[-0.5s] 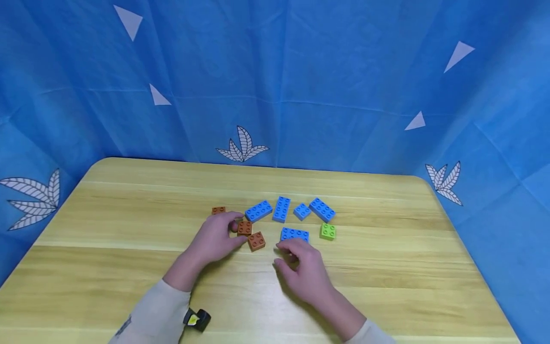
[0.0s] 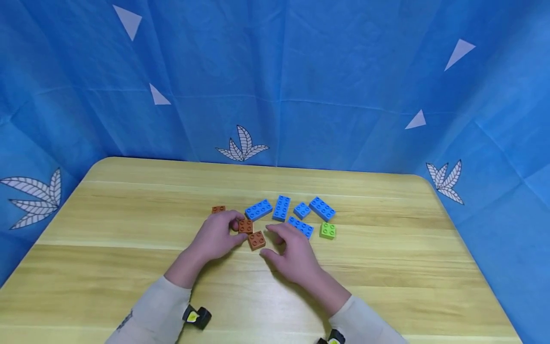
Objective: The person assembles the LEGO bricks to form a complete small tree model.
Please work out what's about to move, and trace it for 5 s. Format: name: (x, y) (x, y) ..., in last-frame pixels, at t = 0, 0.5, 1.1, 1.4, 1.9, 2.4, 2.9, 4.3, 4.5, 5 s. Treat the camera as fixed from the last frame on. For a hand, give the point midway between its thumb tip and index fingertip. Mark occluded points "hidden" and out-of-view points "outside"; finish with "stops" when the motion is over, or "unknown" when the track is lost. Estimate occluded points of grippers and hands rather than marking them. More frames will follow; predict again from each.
brown square brick: (257, 241) (265, 239) (275, 233) stops
brown square brick: (246, 226) (248, 226) (263, 227) (268, 227) (271, 226) (273, 227) stops
brown square brick: (218, 209) (218, 209) (218, 209) (218, 209) (218, 209) (218, 209) (218, 209) (250, 218) (257, 218) (270, 222)
long blue brick: (301, 227) (303, 226) (310, 220) stops
left hand: (249, 228) (252, 226) (267, 228) (271, 227) (276, 226) (276, 227) (272, 222) (254, 217) (261, 218) (274, 222)
right hand: (266, 238) (267, 237) (276, 232) stops

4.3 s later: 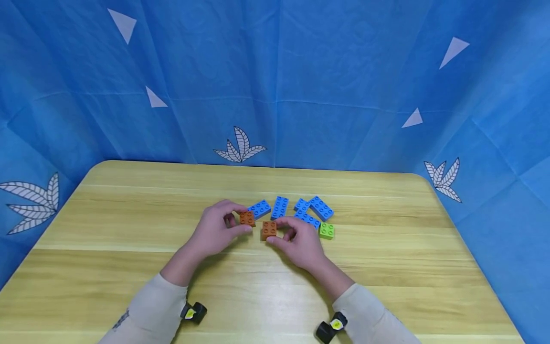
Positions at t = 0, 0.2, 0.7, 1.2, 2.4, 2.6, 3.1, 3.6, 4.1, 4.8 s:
brown square brick: (247, 219) (255, 219) (267, 222) (270, 224) stops
left hand: (252, 218) (259, 219) (272, 223) (276, 224) (257, 208) (254, 207) (258, 216) stops
right hand: (272, 230) (272, 230) (272, 230) (272, 230) (273, 226) (274, 226) (273, 226) (272, 226) (272, 225) (299, 240)

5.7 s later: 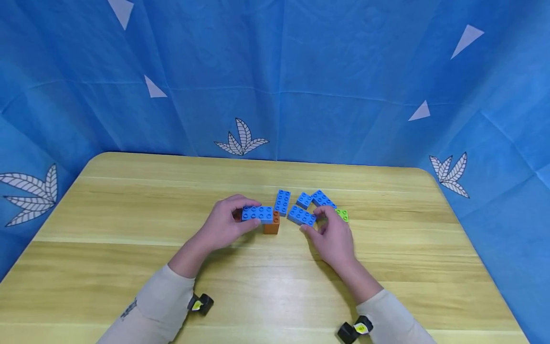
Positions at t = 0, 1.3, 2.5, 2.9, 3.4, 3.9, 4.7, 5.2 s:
long blue brick: (302, 217) (290, 213) stops
long blue brick: (282, 202) (282, 202) (284, 194) (284, 193) (289, 188) (287, 187) (271, 204) (268, 208)
blue square brick: (304, 201) (304, 201) (307, 187) stops
right hand: (308, 219) (290, 212) (294, 199) (294, 200) (296, 190) (296, 191) (281, 204) (276, 207)

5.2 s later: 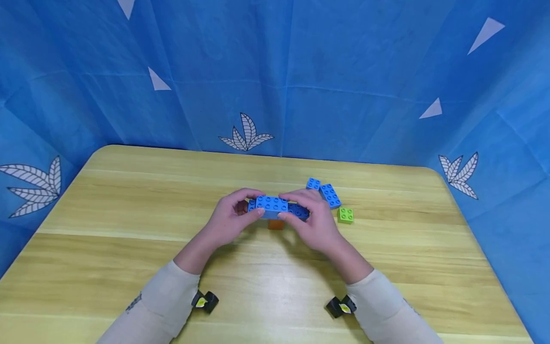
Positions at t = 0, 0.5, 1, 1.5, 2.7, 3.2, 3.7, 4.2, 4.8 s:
blue square brick: (313, 184) (313, 184) (313, 184) (313, 184) (309, 186) (303, 193) (298, 204) stops
long blue brick: (331, 196) (331, 196) (331, 196) (332, 196) (337, 180) stops
lime green square brick: (345, 215) (345, 215) (357, 211) hidden (365, 204) stops
right hand: (280, 205) (284, 207) (321, 215) (327, 201) (309, 185) (305, 195) (299, 206) (295, 208) (329, 203)

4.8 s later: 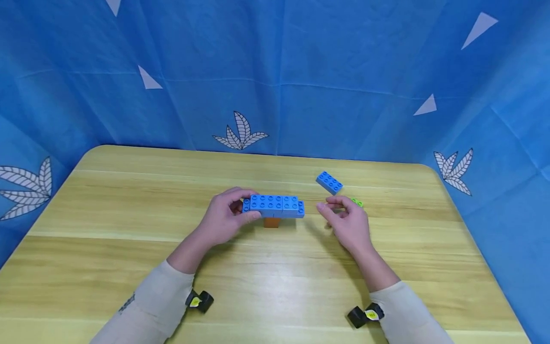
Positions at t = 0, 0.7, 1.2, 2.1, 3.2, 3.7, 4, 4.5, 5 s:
long blue brick: (329, 183) (329, 183) (323, 183) (285, 191) (274, 196) (274, 195) (267, 198) stops
lime green square brick: (358, 203) (358, 203) (358, 203) (358, 203) (358, 203) (358, 203) (358, 203) (359, 201) (347, 195)
left hand: (262, 205) (262, 204) (262, 203) (264, 201) (267, 192) (268, 193) (265, 200) stops
right hand: (324, 201) (336, 185) (328, 185) (297, 192) (284, 196) (290, 200) (331, 207) (361, 198) (347, 194)

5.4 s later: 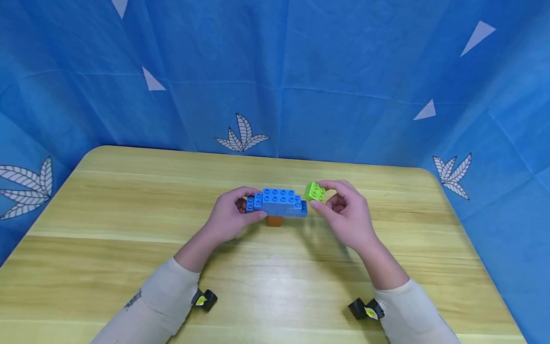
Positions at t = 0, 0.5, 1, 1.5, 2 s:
lime green square brick: (315, 193) (287, 192) (280, 192) stops
right hand: (316, 194) (287, 194) (279, 192) (279, 194) (301, 208)

